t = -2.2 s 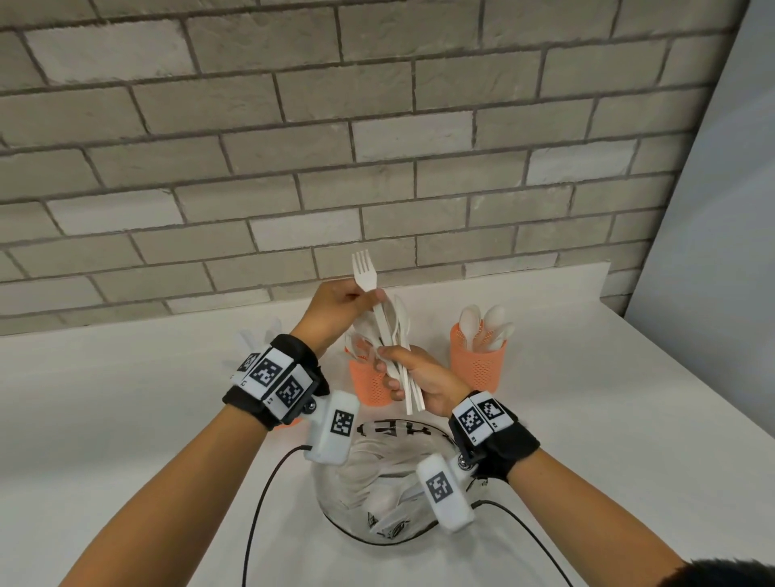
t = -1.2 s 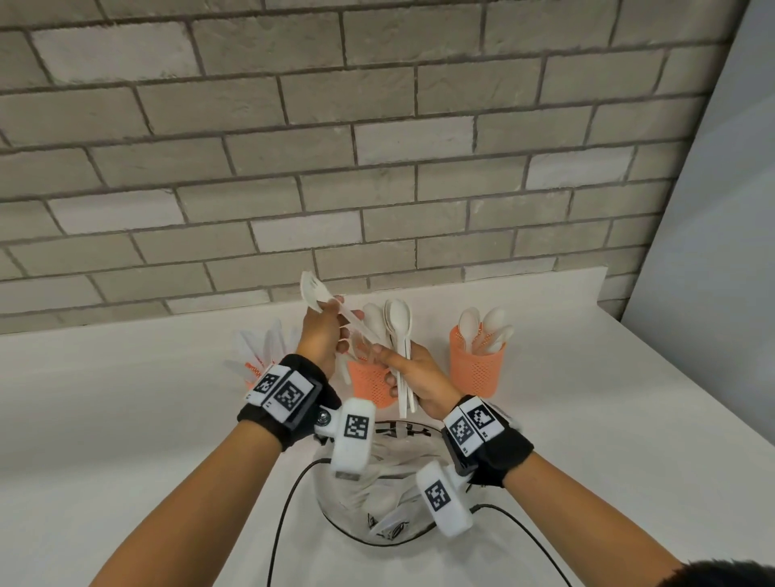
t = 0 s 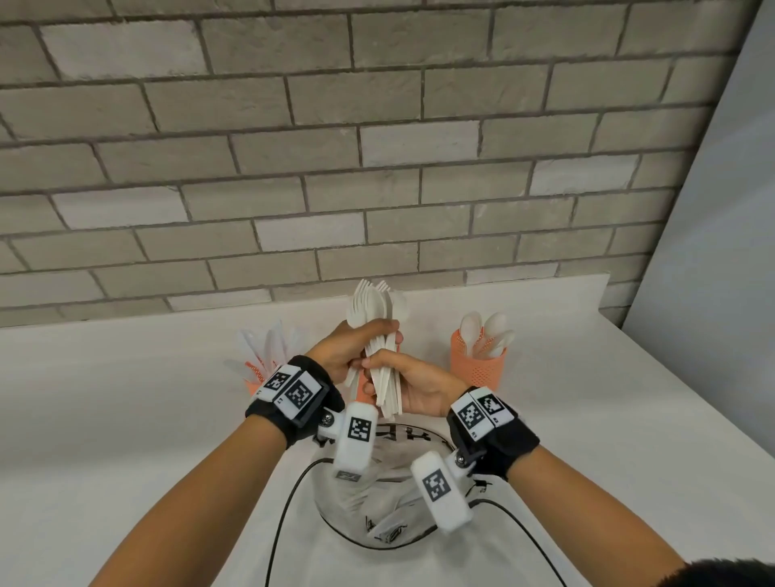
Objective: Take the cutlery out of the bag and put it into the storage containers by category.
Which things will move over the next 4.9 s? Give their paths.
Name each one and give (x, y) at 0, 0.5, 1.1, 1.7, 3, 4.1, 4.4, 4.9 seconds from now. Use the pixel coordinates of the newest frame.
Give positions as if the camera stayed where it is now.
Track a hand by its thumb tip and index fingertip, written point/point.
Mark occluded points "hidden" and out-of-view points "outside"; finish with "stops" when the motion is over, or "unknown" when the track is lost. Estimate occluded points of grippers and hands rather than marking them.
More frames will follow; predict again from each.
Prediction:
bunch of white plastic cutlery, mostly spoons: (387, 349) (406, 329) (408, 333) (407, 336) (402, 328) (420, 320) (441, 307) (449, 303)
bunch of white plastic forks: (360, 317) (337, 315) (354, 316) (342, 316) (373, 323) (336, 306) (330, 284) (348, 293)
left hand: (398, 324)/(398, 331) (357, 301)/(368, 319) (375, 317)/(376, 332) (373, 323)/(372, 327) (408, 331)/(401, 341) (363, 306)/(361, 325) (356, 276)/(356, 302) (375, 287)/(371, 300)
right hand: (358, 363)/(351, 368) (385, 322)/(381, 341) (390, 329)/(374, 356) (392, 335)/(378, 346) (392, 342)/(388, 336) (420, 346)/(409, 333) (421, 315)/(423, 317) (431, 311)/(429, 314)

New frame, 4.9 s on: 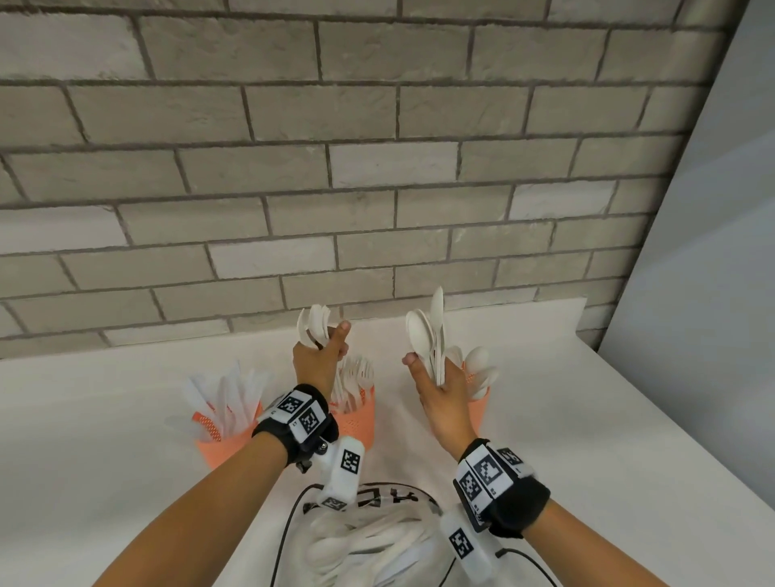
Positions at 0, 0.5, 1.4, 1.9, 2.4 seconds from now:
bunch of white plastic cutlery, mostly spoons: (430, 345) (434, 350) (437, 357) (452, 355) hidden
bunch of white plastic forks: (316, 330) (337, 343) hidden hidden hidden
left hand: (347, 324)/(342, 338) (347, 337)/(347, 322) (368, 362)/(347, 339) (345, 320)/(341, 306) unknown
right hand: (409, 354)/(407, 357) (414, 359)/(410, 367) (416, 361)/(419, 362) (429, 342)/(441, 347) unknown

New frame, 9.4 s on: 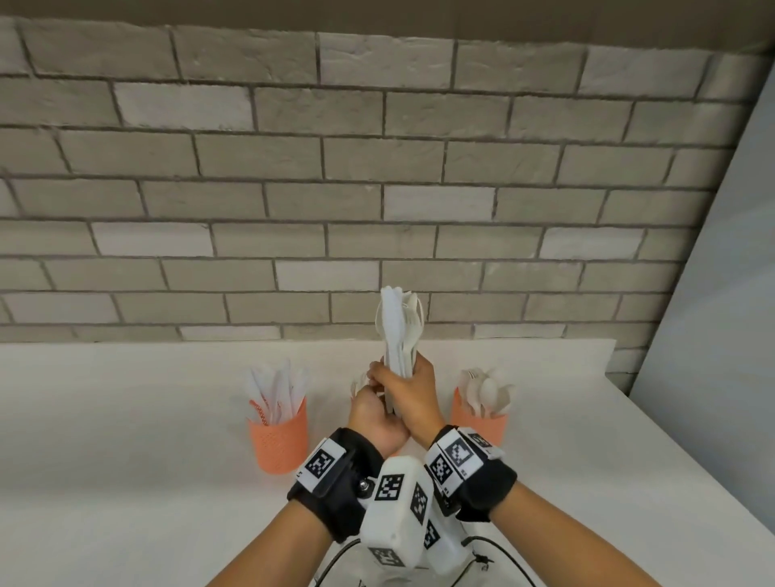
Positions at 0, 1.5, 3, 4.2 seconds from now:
bunch of mixed white plastic cutlery: (398, 339) (409, 353) (425, 390) (422, 389)
bunch of white plastic knives: hidden hidden (375, 374) (254, 337)
left hand: (390, 374)/(409, 365) (400, 352)/(399, 360) (365, 342)/(377, 355) (262, 324)/(262, 342)
right hand: (371, 370)/(380, 366) (393, 386)/(416, 373) (404, 385)/(396, 403) (398, 394)/(399, 411)

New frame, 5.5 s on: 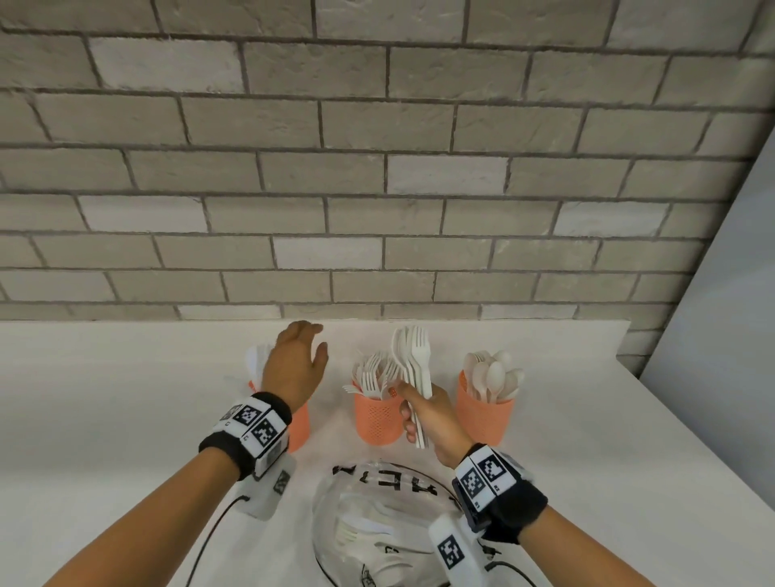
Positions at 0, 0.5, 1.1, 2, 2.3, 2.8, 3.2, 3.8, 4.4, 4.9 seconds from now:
bunch of mixed white plastic cutlery: (414, 375) (417, 357) (421, 370) (424, 377) (428, 378) (442, 373) (439, 372) (460, 368) (471, 369) (467, 369)
bunch of white plastic forks: hidden hidden (400, 333) (389, 354) (390, 355) (403, 347) (404, 347) (352, 296) (383, 331) (390, 332)
left hand: (322, 343)/(319, 327) (431, 361)/(412, 382) (413, 339)/(403, 352) (406, 356)/(410, 367) (402, 359)/(411, 370) (412, 338)/(425, 346) (416, 341)/(430, 343) (367, 288)/(372, 298) (399, 331)/(398, 326) (397, 321)/(400, 320)
right hand: (395, 384)/(391, 390) (407, 382)/(417, 376) (403, 389)/(406, 385) (418, 368)/(403, 390) (418, 373)/(396, 387) (429, 369)/(409, 374) (424, 368)/(404, 379) (448, 387)/(449, 393) (453, 379)/(456, 397) (449, 380)/(451, 399)

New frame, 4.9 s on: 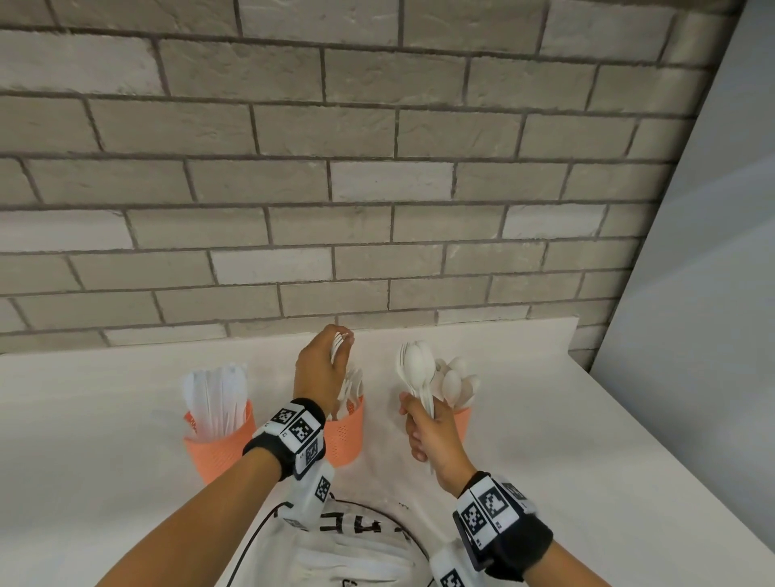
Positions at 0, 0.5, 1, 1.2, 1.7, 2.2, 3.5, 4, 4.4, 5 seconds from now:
bunch of mixed white plastic cutlery: (420, 382) (417, 383) (416, 383) (415, 385) (394, 407) (389, 411) (409, 385) (406, 393) (403, 396) hidden
a few white plastic forks: hidden hidden hidden hidden (377, 372) (360, 377) hidden hidden hidden hidden
left hand: (346, 337)/(350, 335) (349, 355)/(345, 348) (372, 360)/(358, 341) (365, 376)/(347, 365) (390, 365)/(389, 375) (368, 373)/(370, 370) (338, 334)/(345, 321) (350, 383)/(342, 355) (374, 407)/(351, 360) unknown
right hand: (403, 395)/(404, 415) (401, 396)/(401, 415) (399, 394)/(401, 415) (398, 391)/(397, 415) (388, 385)/(369, 405) (390, 383)/(358, 408) (412, 383)/(396, 396) (390, 399)/(392, 404) (387, 404)/(393, 413) unknown

